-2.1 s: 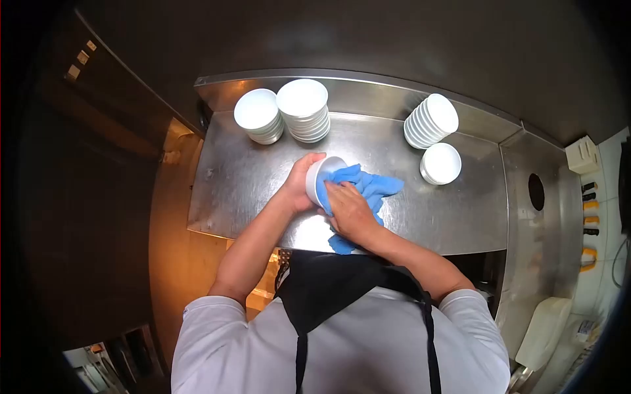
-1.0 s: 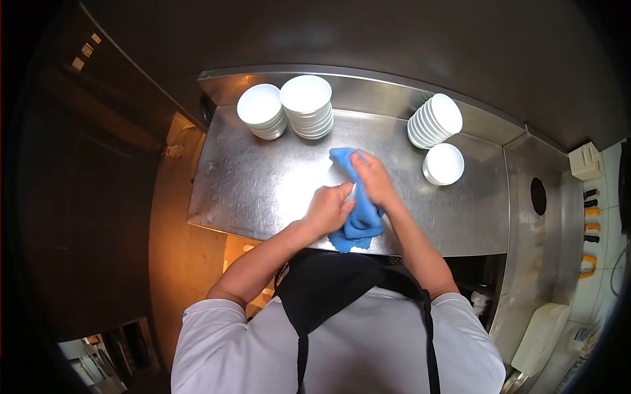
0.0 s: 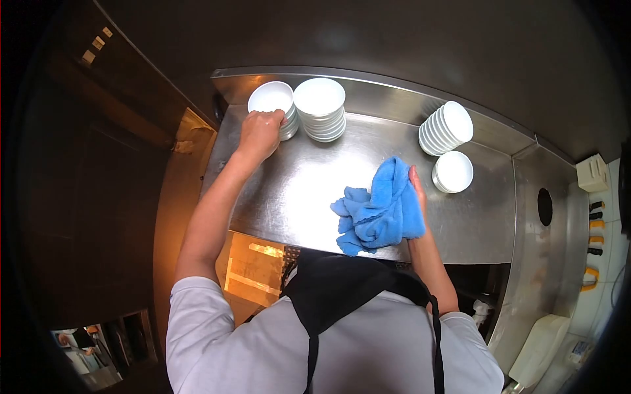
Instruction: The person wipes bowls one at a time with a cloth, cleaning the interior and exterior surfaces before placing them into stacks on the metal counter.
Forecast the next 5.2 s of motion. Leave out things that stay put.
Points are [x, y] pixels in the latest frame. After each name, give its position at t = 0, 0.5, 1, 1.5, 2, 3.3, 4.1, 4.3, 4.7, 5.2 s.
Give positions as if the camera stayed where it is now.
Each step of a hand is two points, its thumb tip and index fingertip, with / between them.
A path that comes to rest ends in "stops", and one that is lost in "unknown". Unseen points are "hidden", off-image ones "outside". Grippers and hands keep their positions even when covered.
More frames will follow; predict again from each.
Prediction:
blue cloth: [382, 209] [372, 213] [373, 189] [373, 189] [373, 189] [476, 223] [458, 192] [425, 201] [404, 164] [397, 212]
white bowl: [271, 101] [272, 102] [276, 116] [273, 112] [275, 90] stops
stack of white bowls: [280, 118] [280, 118] [267, 128] [269, 125] [278, 108] stops
white bowl: [454, 171] [454, 171] [454, 171] [454, 171] [454, 171] [453, 171] [427, 181] [417, 185] [377, 197] [367, 178]
left hand: [281, 120]/[278, 121] [241, 85]/[256, 79] [251, 102]/[266, 100] [247, 111]/[259, 103] [248, 113]/[238, 101] [450, 194]/[455, 189] [447, 208]/[451, 199] [419, 210]/[424, 198] [380, 210]/[383, 206] [372, 168]/[369, 155]
right hand: [416, 165]/[387, 170] [368, 163]/[382, 148] [284, 128]/[299, 113] [281, 114]/[290, 104] [292, 168]/[296, 152] [519, 209]/[512, 211] [442, 220]/[446, 201] [434, 180]/[428, 158] [390, 167]/[378, 154] [394, 165]/[389, 168]

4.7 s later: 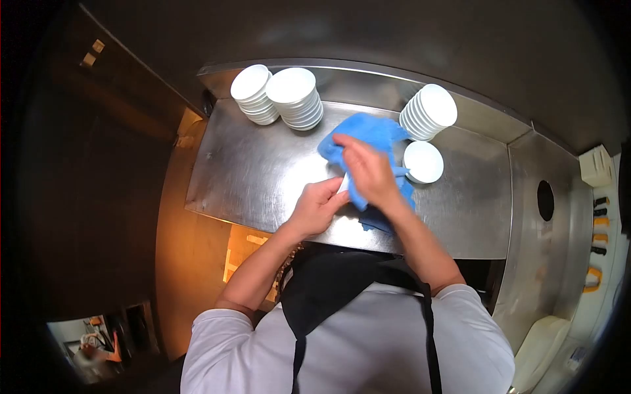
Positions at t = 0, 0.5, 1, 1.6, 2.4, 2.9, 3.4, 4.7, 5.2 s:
blue cloth: [370, 148] [366, 200] [340, 151] [346, 143] [355, 181] [368, 186] [355, 184] [432, 221] [393, 210]
white bowl: [345, 183] [336, 164] [328, 168] [319, 172] [319, 167] [341, 164] [341, 156] [343, 118] [343, 118]
white bowl: [423, 162] [423, 162] [423, 162] [423, 162] [423, 162] [423, 162] [423, 162] [416, 161] [391, 176]
left hand: [346, 197]/[351, 192] [336, 153]/[337, 140] [309, 146]/[337, 146] [306, 144]/[331, 146] [316, 139]/[339, 147] [313, 150]/[336, 150] [346, 177]/[352, 173] [396, 181]/[400, 180] [386, 197]/[388, 194]
right hand: [349, 150]/[340, 138] [359, 149]/[355, 152] [321, 186]/[323, 157] [327, 177]/[331, 154] [320, 193]/[323, 169] [368, 142]/[361, 143] [357, 137]/[348, 134] [467, 203]/[445, 203] [405, 155]/[398, 144]

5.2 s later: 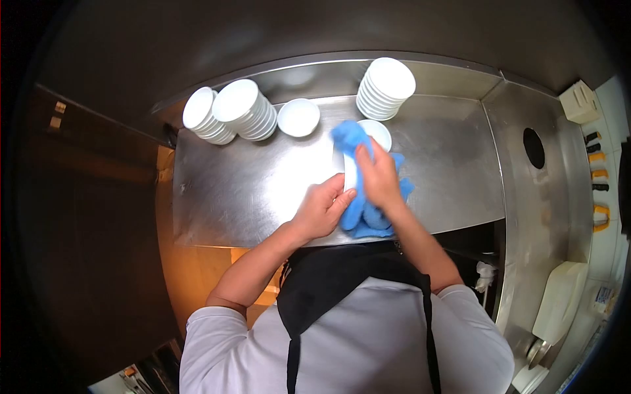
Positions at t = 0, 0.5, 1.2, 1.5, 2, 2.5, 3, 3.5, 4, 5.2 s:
blue cloth: [365, 202] [336, 208] [315, 205] [291, 173] [306, 203] [304, 200] [307, 197] [283, 171] [333, 197] [393, 191]
white bowl: [350, 169] [309, 188] [272, 178] [270, 181] [268, 185] [281, 183] [281, 180] [288, 165] [296, 149] [299, 116]
white bowl: [376, 135] [376, 135] [376, 135] [376, 135] [376, 135] [376, 135] [376, 135] [376, 135] [376, 135] [357, 153]
left hand: [352, 192]/[354, 187] [311, 209]/[315, 204] [256, 152]/[283, 150] [266, 157]/[291, 159] [259, 159]/[281, 164] [262, 158]/[292, 157] [264, 155]/[285, 156] [286, 174]/[292, 166] [309, 174]/[307, 163] [356, 171]/[358, 166]
right hand: [360, 143]/[352, 132] [304, 149]/[297, 148] [299, 199]/[289, 191] [279, 226]/[268, 190] [278, 222]/[270, 208] [294, 179]/[298, 172] [284, 204]/[282, 185] [279, 184]/[283, 161] [326, 138]/[313, 148] [402, 161]/[401, 157]

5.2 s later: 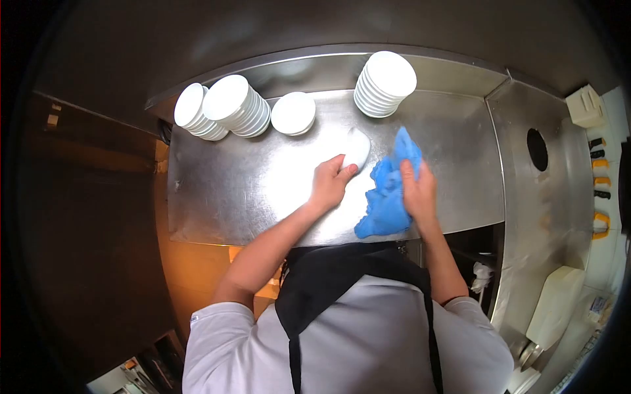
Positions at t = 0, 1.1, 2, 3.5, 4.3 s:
blue cloth: [389, 194] [341, 184] [359, 155] [475, 160] [472, 180]
white bowl: [354, 151] [307, 148] [330, 179] [304, 153] [248, 178]
left hand: [352, 172]/[354, 166] [287, 167]/[295, 140] [320, 148]/[347, 154] [263, 143]/[292, 137] [222, 154]/[258, 147]
right hand: [400, 163]/[399, 158] [336, 131]/[335, 123] [351, 180]/[339, 172] [517, 133]/[514, 122] [515, 163]/[516, 149]

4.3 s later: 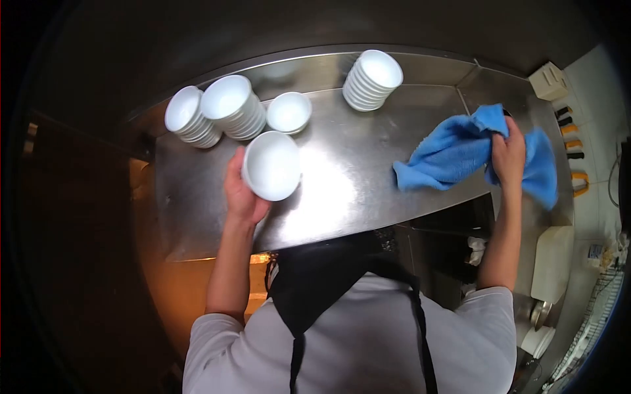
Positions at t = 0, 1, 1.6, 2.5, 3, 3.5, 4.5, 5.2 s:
blue cloth: [463, 150] [332, 175] [332, 179] [340, 187] [327, 196] [346, 189] [388, 166] [399, 157]
white bowl: [272, 165] [297, 169] [293, 166] [301, 151] [308, 134] [325, 128] [287, 106] [287, 106]
white bowl: [380, 70] [380, 70] [380, 70] [380, 70] [380, 70] [380, 70] [382, 70] [366, 90]
left hand: [235, 148]/[271, 139] [280, 147]/[306, 145] [280, 146]/[301, 146] [291, 159]/[300, 149] [318, 157]/[320, 150] [336, 160]/[337, 149] [389, 97]/[392, 77] [375, 94]/[375, 95]
right hand: [497, 130]/[495, 119] [322, 157]/[322, 161] [298, 220]/[294, 179] [341, 151]/[342, 149] [324, 160]/[321, 143] [350, 120]/[323, 126] [409, 125]/[401, 133] [413, 125]/[404, 126]

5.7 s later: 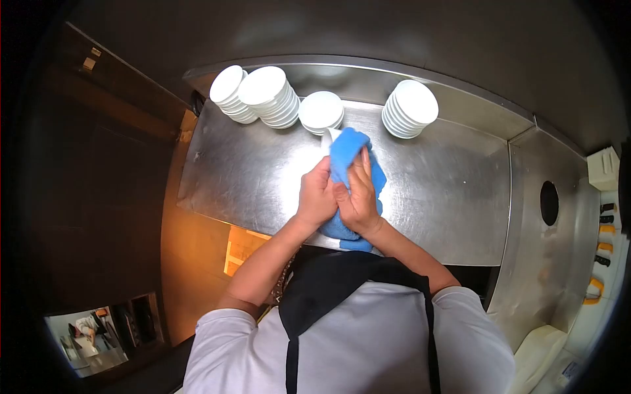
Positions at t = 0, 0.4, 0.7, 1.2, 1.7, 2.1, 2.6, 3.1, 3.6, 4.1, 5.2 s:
blue cloth: [351, 182] [353, 202] [332, 196] [341, 158] [314, 204] [331, 206] [325, 168] [352, 199] [366, 202] [375, 206] [377, 211]
white bowl: [332, 145] [332, 152] [301, 149] [292, 174] [297, 165] [310, 167] [318, 157] [327, 146] [320, 102] [327, 105] [327, 105]
left hand: [343, 170]/[345, 162] [310, 160]/[324, 149] [299, 140]/[309, 124] [297, 140]/[328, 146] [293, 143]/[320, 148] [295, 147]/[320, 147] [323, 170]/[332, 163] [344, 180]/[347, 165] [328, 125]/[329, 125] [411, 124]/[417, 109] [407, 116]/[412, 113]
right hand: [335, 175]/[340, 155] [374, 127]/[353, 134] [310, 170]/[313, 152] [313, 217]/[309, 172] [299, 201]/[301, 173] [329, 168]/[329, 160] [310, 181]/[319, 158] [365, 125]/[338, 136] [404, 152]/[375, 163] [415, 162]/[386, 170] [420, 173]/[392, 176]

